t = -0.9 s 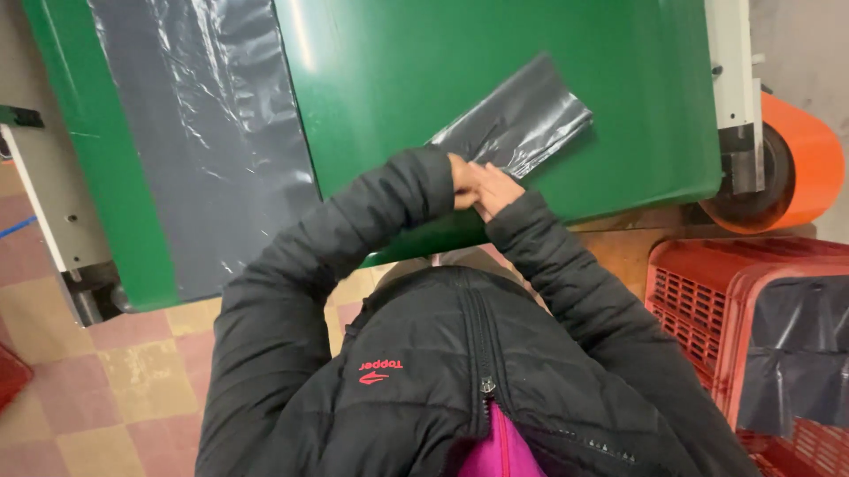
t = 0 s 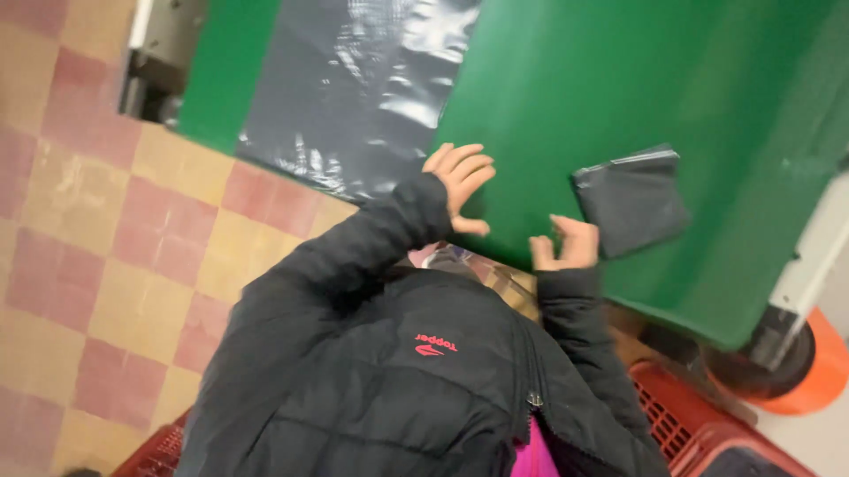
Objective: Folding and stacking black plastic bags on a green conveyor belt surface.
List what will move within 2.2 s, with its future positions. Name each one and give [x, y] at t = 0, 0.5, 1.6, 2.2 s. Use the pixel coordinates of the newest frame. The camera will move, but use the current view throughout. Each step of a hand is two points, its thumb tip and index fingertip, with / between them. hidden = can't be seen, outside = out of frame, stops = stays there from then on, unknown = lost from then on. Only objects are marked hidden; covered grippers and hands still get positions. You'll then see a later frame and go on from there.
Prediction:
black plastic bag: [361, 86] [420, 78] [459, 102] [470, 107]
left hand: [487, 223]/[489, 168] [317, 186]/[313, 146] outside [358, 21]/[408, 36]
right hand: [543, 240]/[562, 220] [421, 210]/[413, 185] [514, 42]/[541, 8] [503, 143]/[496, 130]

